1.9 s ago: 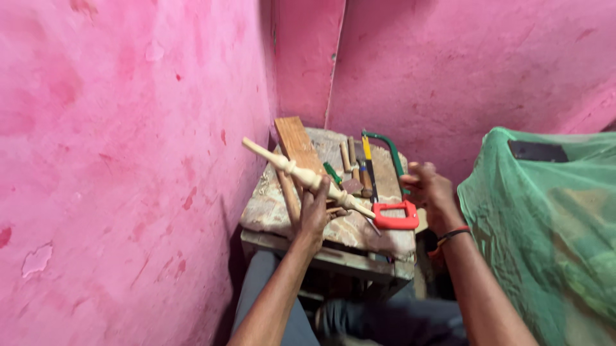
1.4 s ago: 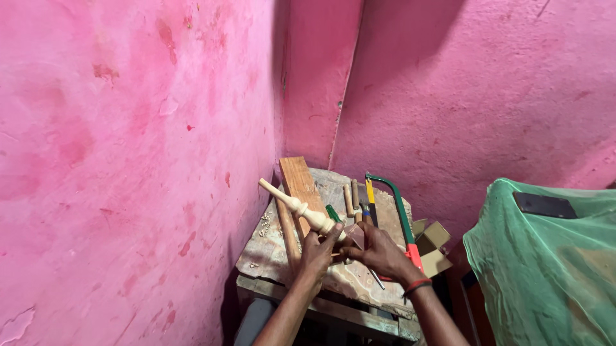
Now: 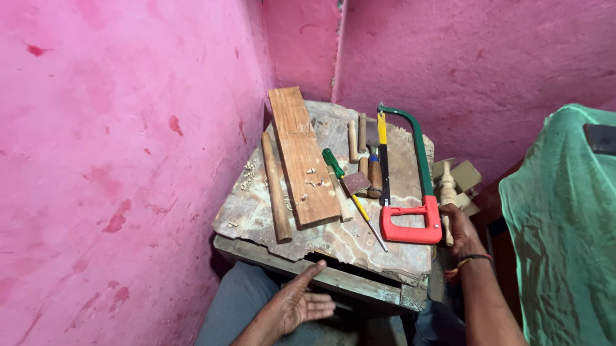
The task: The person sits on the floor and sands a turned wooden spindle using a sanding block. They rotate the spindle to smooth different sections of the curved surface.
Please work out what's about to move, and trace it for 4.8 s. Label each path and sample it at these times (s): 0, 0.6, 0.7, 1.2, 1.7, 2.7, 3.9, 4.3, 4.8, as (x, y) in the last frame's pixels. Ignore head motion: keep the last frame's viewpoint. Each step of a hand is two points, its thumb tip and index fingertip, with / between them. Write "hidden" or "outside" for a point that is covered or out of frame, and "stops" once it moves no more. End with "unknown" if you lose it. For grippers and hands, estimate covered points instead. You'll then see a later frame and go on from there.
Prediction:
turned wooden spindle: (448, 197) hidden hidden hidden hidden hidden hidden hidden (486, 259)
small worn wooden table: (329, 190) (327, 189) (326, 190) (319, 198) (326, 199) (331, 200) (333, 205) (335, 206) (339, 210)
left hand: (318, 266)/(313, 274) (314, 259)/(314, 262) (313, 259)/(313, 263) (311, 263)/(309, 266) (313, 260)/(304, 261) (311, 259)/(305, 260) (299, 263)/(294, 263) (299, 261)/(296, 261) (306, 264)/(297, 267)
right hand: (441, 207)/(435, 209) (432, 208)/(423, 199) (431, 205)/(419, 200) (434, 214)/(420, 210) (439, 221)/(421, 215) (442, 230)/(427, 223) (437, 244)/(424, 240) (437, 245)/(425, 238) (474, 243)/(472, 248)

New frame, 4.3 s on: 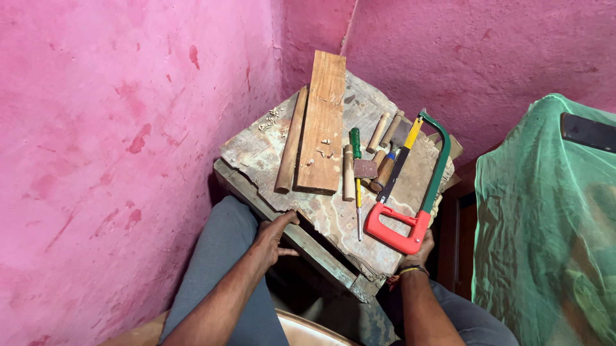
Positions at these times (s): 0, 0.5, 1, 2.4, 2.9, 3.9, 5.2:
turned wooden spindle: hidden (463, 246) (467, 200) (306, 76) (301, 90) (317, 104) (317, 108)
reddish-brown sanding block: hidden hidden hidden hidden (367, 125) (372, 143) (367, 157)
left hand: (296, 218)/(292, 218) (302, 223)/(291, 224) (298, 257)/(300, 261) (347, 97)/(340, 96) (346, 117)/(334, 108) (356, 139)/(349, 131) (358, 142)/(353, 136)
right hand: (423, 226)/(413, 218) (456, 231)/(453, 235) (482, 189)/(481, 189) (413, 93)/(396, 114) (372, 116)/(368, 115) (376, 130)/(379, 124) (373, 137)/(375, 135)

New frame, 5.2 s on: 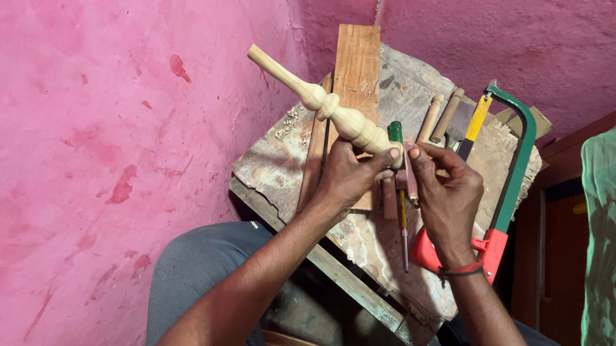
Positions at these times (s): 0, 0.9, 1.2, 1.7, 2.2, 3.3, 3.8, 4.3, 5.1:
turned wooden spindle: (339, 114) (344, 112) (345, 113) (347, 115) (351, 114) (346, 116) (339, 115) (331, 112) (327, 110)
reddish-brown sanding block: (411, 173) (412, 167) (412, 169) (410, 174) (415, 165) (410, 165) (461, 152) (450, 150) (437, 160)
left hand: (397, 154)/(390, 143) (402, 153)/(394, 139) (399, 156)/(393, 141) (398, 159)/(391, 139) (397, 160)/(389, 137) (396, 157)/(388, 140) (393, 152)/(391, 143) (388, 146)/(380, 132) (384, 144)/(376, 129)
right hand: (417, 147)/(420, 142) (417, 144)/(419, 141) (417, 149)/(419, 145) (417, 149)/(420, 144) (418, 149)/(420, 146) (415, 149)/(422, 144) (471, 140)/(468, 137) (474, 144)/(462, 147) (440, 153)/(431, 132)

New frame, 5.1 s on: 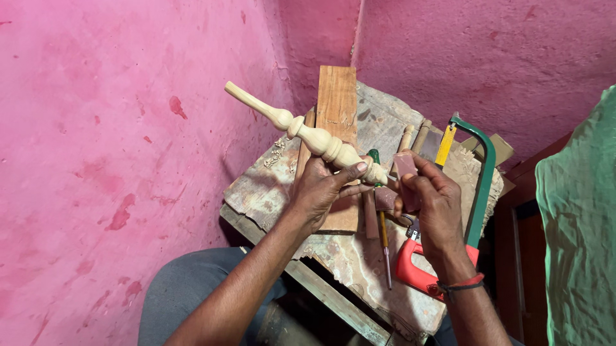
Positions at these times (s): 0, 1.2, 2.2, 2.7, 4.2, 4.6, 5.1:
turned wooden spindle: (310, 137) (309, 154) (310, 162) (318, 159) (336, 159) stops
reddish-brown sanding block: (408, 180) (385, 182) (387, 192) (392, 182) (391, 198) (390, 198) (388, 202)
left hand: (361, 166)/(355, 153) (365, 173)/(361, 166) (368, 176)/(368, 170) (372, 181)/(366, 168) (383, 196)/(379, 175) (380, 194)/(378, 174) (376, 195)/(374, 172)
right hand: (409, 173)/(402, 155) (389, 167)/(396, 159) (396, 170)/(401, 168) (395, 163)/(399, 163) (395, 175)/(403, 179) (396, 177)/(403, 181) (393, 180)/(403, 183)

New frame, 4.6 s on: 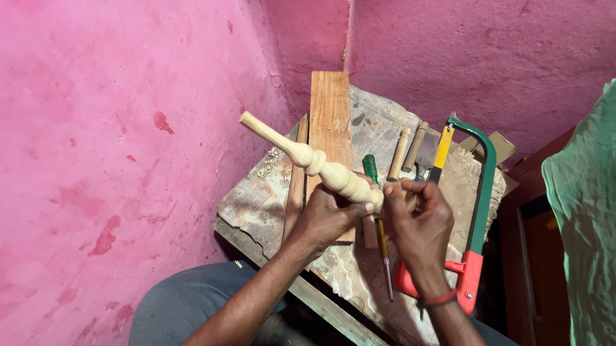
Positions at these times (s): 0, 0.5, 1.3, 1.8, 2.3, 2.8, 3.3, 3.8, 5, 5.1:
turned wooden spindle: (324, 169) (325, 166) (325, 160) (332, 160) (338, 162) (333, 161) (340, 156) (336, 160) stops
left hand: (375, 205)/(373, 183) (372, 206)/(369, 182) (374, 201)/(367, 182) (374, 202)/(368, 176) (377, 206)/(371, 179) (375, 204)/(369, 177) stops

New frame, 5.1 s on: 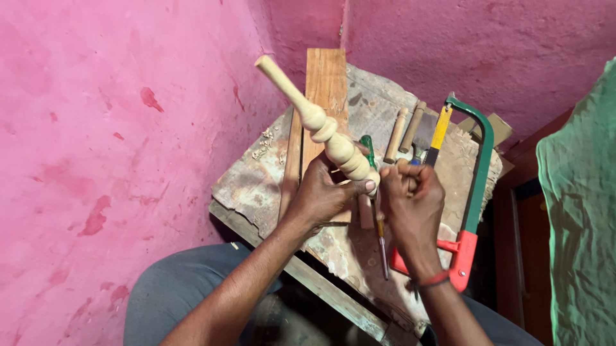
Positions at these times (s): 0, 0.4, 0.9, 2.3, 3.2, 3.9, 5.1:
turned wooden spindle: (332, 139) (330, 136) (330, 139) (324, 139) (319, 138) (317, 134) (316, 139)

